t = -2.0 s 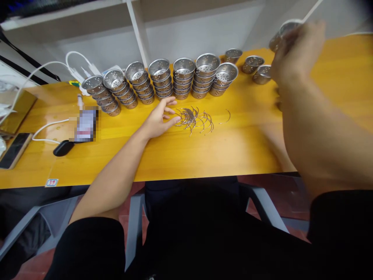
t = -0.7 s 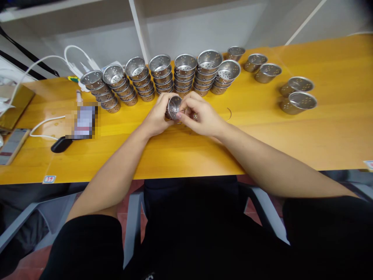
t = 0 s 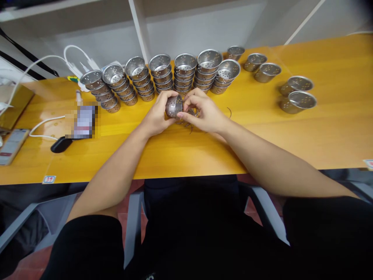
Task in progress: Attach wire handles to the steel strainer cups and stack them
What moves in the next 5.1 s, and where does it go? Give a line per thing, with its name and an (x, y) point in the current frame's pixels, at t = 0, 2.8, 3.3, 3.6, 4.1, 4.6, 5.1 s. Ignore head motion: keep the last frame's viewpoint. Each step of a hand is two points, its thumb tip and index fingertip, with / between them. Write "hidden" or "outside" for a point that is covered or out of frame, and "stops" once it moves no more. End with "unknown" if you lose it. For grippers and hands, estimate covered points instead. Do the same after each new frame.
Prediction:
perforated steel strainer cup: (174, 107) (230, 64) stops
perforated steel strainer cup: (267, 72) (262, 73) (260, 22) (176, 105) (173, 108) stops
left hand: (183, 122)/(177, 96) (176, 119)/(176, 101) (178, 116)/(177, 100) (170, 101)/(178, 99) (180, 123)/(178, 101) (178, 123)/(177, 101) (176, 110)/(173, 101)
right hand: (177, 118)/(183, 112) (255, 81)/(261, 78) (245, 53)/(258, 32) (171, 126)/(179, 111) (179, 127)/(182, 116) (182, 123)/(187, 116) (180, 123)/(176, 99)

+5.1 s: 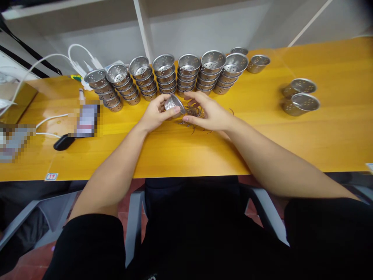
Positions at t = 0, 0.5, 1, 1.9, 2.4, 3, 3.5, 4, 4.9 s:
perforated steel strainer cup: (174, 106) (265, 28) (239, 57) stops
perforated steel strainer cup: (240, 51) (240, 51) hidden hidden hidden (246, 70) (242, 85) (225, 90) (178, 103)
left hand: (179, 111)/(176, 101) (179, 113)/(178, 102) (179, 118)/(178, 105) (179, 119)/(178, 108) (179, 120)/(178, 110) (180, 121)/(179, 111) (180, 121)/(180, 112) (180, 120)/(180, 110) (181, 118)/(180, 99)
right hand: (182, 123)/(179, 99) (237, 56)/(263, 10) (227, 77)/(237, 38) (257, 35)/(259, 22) unknown

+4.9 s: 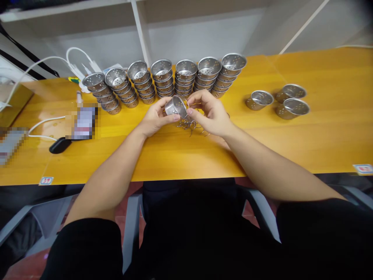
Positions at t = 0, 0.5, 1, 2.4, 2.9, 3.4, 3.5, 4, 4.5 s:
perforated steel strainer cup: (259, 100) (259, 100) (259, 100) (259, 100) (259, 100) (232, 100) (222, 100) (174, 111) (180, 114)
perforated steel strainer cup: (176, 107) (175, 113) (174, 115) (253, 77) (237, 89) stops
left hand: (179, 121)/(178, 102) (179, 116)/(180, 111) (179, 116)/(178, 111) (179, 123)/(178, 106) (179, 122)/(178, 108) (179, 124)/(180, 109) (180, 128)/(181, 108) (183, 129)/(180, 101) (184, 130)/(181, 105)
right hand: (186, 115)/(184, 106) (181, 129)/(183, 122) (184, 130)/(188, 125) (241, 79)/(256, 65) (250, 83)/(254, 76) unknown

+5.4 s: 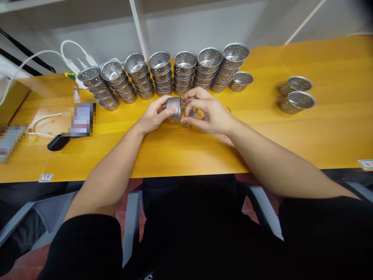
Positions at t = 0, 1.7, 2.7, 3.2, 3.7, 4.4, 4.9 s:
perforated steel strainer cup: (174, 108) (257, 65) (246, 75) stops
perforated steel strainer cup: (296, 85) hidden hidden (281, 84) (276, 32) (175, 104) (175, 107)
left hand: (176, 110)/(177, 105) (177, 115)/(178, 100) (176, 115)/(178, 103) (176, 115)/(178, 104) (176, 114)/(178, 103) (167, 92)/(176, 93) (171, 98)/(177, 102)
right hand: (179, 125)/(186, 118) (250, 67)/(263, 64) unknown

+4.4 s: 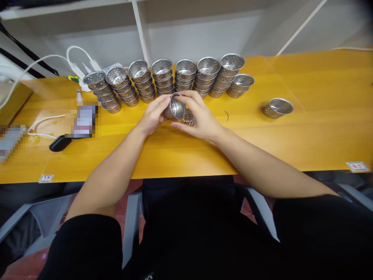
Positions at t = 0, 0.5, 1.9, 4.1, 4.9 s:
perforated steel strainer cup: (176, 108) (177, 110) (176, 112) (246, 76) (246, 77)
perforated steel strainer cup: (277, 108) (277, 108) (277, 108) (277, 108) (213, 108)
left hand: (169, 96)/(177, 98) (173, 102)/(178, 106) (177, 121)/(177, 102) (177, 123)/(178, 106) (178, 121)/(178, 107)
right hand: (170, 130)/(169, 101) (173, 129)/(171, 111) (179, 121)/(186, 123) (235, 68)/(245, 77) unknown

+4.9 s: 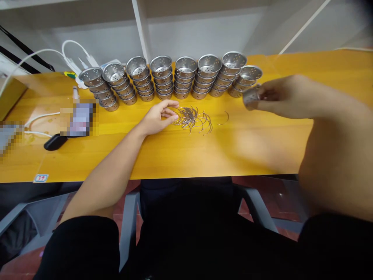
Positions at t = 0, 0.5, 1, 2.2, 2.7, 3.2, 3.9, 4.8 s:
perforated steel strainer cup: (213, 109) (175, 108) (175, 109) (172, 106) (178, 109) (277, 49) (254, 68) (252, 68)
left hand: (177, 121)/(178, 106) (171, 99)/(177, 100) (178, 126)/(178, 100) (176, 117)/(170, 99) (183, 123)/(177, 99) (174, 118)/(175, 101) (173, 117)/(174, 104) (68, 74)/(71, 70)

